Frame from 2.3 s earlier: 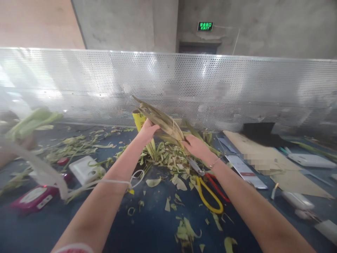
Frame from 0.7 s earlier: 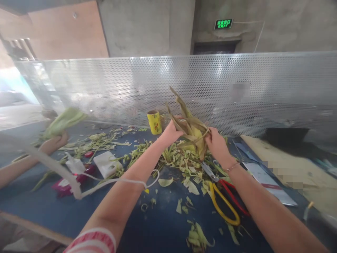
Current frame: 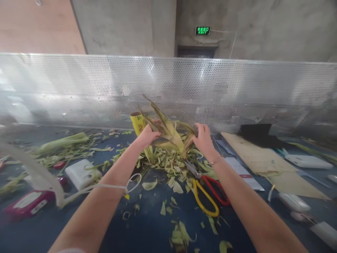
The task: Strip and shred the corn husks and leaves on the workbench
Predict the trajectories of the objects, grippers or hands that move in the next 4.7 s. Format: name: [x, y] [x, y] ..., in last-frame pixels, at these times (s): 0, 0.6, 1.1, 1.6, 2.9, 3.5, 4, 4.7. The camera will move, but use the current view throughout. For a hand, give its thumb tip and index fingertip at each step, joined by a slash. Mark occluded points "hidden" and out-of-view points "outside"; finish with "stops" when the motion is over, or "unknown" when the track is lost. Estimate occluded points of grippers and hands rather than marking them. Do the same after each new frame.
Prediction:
ear of corn in husk: [172, 134] [178, 131] [189, 131] [190, 131] [182, 132] [168, 122] [176, 130] [173, 129]
left hand: [163, 134]/[162, 123] [171, 138]/[175, 129] [173, 136]/[174, 130] [182, 141]/[180, 131] [182, 139]/[184, 136] [163, 123]/[162, 124] [173, 136]/[174, 135] [179, 137]/[167, 124]
right hand: [194, 135]/[193, 126] [184, 132]/[186, 134] [196, 126]/[197, 128] [199, 125]/[198, 129] [199, 129]/[198, 130] [202, 129]/[203, 135] [207, 132]/[199, 126] [177, 139]/[174, 135]

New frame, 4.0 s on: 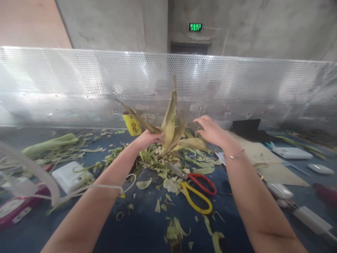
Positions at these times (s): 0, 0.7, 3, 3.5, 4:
ear of corn in husk: [169, 128] [166, 127] [120, 118] [130, 114] [137, 111]
left hand: [166, 134]/[167, 133] [173, 135]/[160, 122] [119, 116]/[117, 113] [135, 115]/[133, 112] [142, 116]/[142, 114]
right hand: [199, 128]/[192, 123] [171, 137]/[167, 133] [177, 126]/[179, 131] [190, 131]/[189, 129] [157, 164]/[154, 150]

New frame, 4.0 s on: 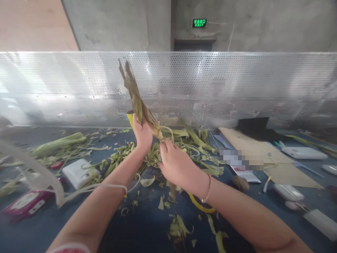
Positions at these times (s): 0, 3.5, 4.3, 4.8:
ear of corn in husk: [141, 110] [104, 116] [110, 103] [161, 118]
yellow-green husk leaf: hidden [127, 172] [166, 151] [187, 140]
left hand: [145, 115]/[145, 113] [102, 111]/[99, 113] [116, 109]/[115, 107] [159, 120]/[152, 119]
right hand: [160, 163]/[157, 149] [141, 179]/[142, 151] unknown

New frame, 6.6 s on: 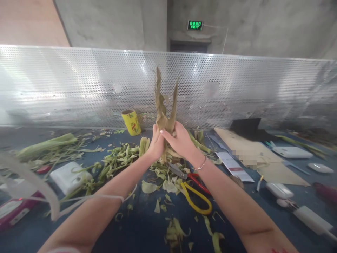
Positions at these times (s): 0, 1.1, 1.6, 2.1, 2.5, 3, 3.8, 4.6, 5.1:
ear of corn in husk: [164, 125] [138, 125] [126, 126] [122, 128] [123, 127] [140, 122] [143, 119] [146, 122] [154, 111]
long pale husk piece: hidden [180, 135] [168, 143] [168, 140] [173, 138] [181, 131] [191, 132] [195, 124] [181, 149]
left hand: [163, 129]/[169, 126] [140, 123]/[140, 122] [122, 120]/[122, 122] [119, 120]/[118, 123] [120, 120]/[119, 122] [132, 118]/[149, 120] [157, 123]/[155, 129] [160, 125]/[155, 130] [162, 127]/[156, 126]
right hand: [162, 131]/[164, 127] [169, 138]/[172, 136] [162, 144]/[163, 147] [164, 144]/[164, 146] [166, 143]/[168, 143] [169, 129]/[168, 126] [176, 124]/[172, 137] [179, 123]/[176, 135] [188, 120]/[197, 110]

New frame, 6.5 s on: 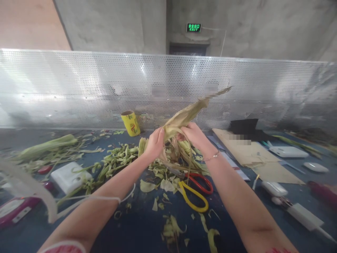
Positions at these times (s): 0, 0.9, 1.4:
ear of corn in husk: [178, 122] [180, 124] [182, 132]
left hand: [166, 130]/[166, 136] [174, 143]/[172, 141] [178, 146]/[176, 149]

